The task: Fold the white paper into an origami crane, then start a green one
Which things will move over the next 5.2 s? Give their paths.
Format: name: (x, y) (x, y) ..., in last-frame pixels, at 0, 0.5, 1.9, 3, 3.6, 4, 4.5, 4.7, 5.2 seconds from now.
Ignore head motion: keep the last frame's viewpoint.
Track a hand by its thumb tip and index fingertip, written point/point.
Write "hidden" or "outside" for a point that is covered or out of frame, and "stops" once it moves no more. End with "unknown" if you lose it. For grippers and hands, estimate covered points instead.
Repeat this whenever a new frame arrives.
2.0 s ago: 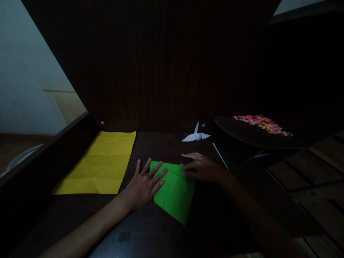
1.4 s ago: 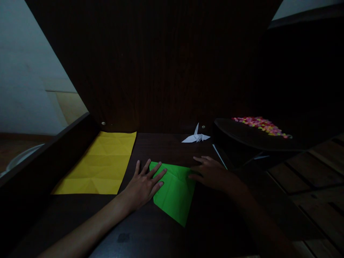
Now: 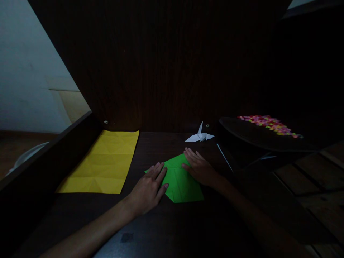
green origami paper: (176, 179) (177, 178) (175, 177) (174, 176) (174, 173) stops
left hand: (168, 186)/(168, 169) (170, 192)/(170, 170) (166, 194)/(167, 178) (166, 191)/(163, 184) (167, 190)/(165, 184) (166, 188)/(167, 182) (167, 185)/(168, 179) (166, 183)/(168, 177) (166, 185)/(169, 176)
right hand: (182, 165)/(182, 152) (182, 164)/(179, 151) (174, 184)/(167, 172) (175, 185)/(168, 173) (174, 198)/(168, 173) (173, 194)/(167, 174) (174, 199)/(167, 175) (179, 201)/(167, 177) (179, 199)/(168, 177)

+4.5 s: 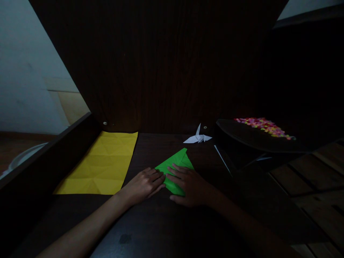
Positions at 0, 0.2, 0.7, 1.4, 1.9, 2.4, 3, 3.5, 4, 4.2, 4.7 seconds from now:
left hand: (165, 185)/(166, 180) (164, 184)/(166, 177) (164, 186)/(168, 177) (162, 181)/(163, 181) (161, 181)/(164, 183) (159, 179)/(168, 171) (157, 178)/(166, 169) (159, 177)/(166, 171) (158, 178)/(166, 169) (158, 178)/(165, 176) (159, 185)/(167, 180)
right hand: (172, 200)/(166, 176) (178, 202)/(166, 178) (178, 200)/(166, 178) (176, 184)/(167, 176) (177, 190)/(168, 184) (177, 187)/(170, 184) (181, 197)/(173, 191) (179, 198)/(169, 183) (178, 199)/(168, 184) (178, 197)/(171, 188) (178, 178)/(179, 176)

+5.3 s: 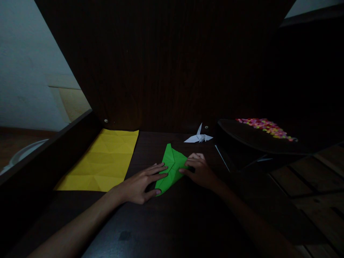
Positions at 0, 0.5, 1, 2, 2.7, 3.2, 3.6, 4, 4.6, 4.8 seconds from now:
green origami paper: (171, 168) (169, 172) (170, 175) (165, 166) stops
left hand: (159, 194)/(170, 175) (163, 201)/(171, 180) (169, 198)/(172, 179) (168, 195)/(166, 165) (169, 193)/(167, 164) (168, 191)/(169, 165) (168, 192)/(168, 166) (167, 189)/(166, 169) (168, 195)/(167, 166) (168, 194)/(166, 167)
right hand: (179, 170)/(186, 172) (179, 169)/(183, 170) (177, 167)/(178, 157) (177, 175)/(167, 167) (171, 178)/(165, 165) (169, 177)/(165, 164) (171, 175)/(166, 164) (176, 178)/(166, 169) (172, 191)/(164, 170) (171, 191)/(164, 169)

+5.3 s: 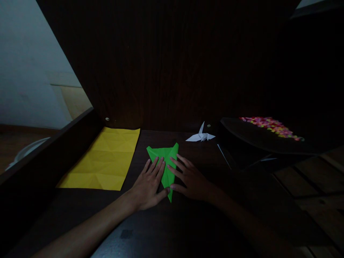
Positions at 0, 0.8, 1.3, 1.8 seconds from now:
left hand: (170, 190)/(168, 163) (163, 191)/(168, 165) (161, 188)/(167, 162) (160, 178)/(165, 173)

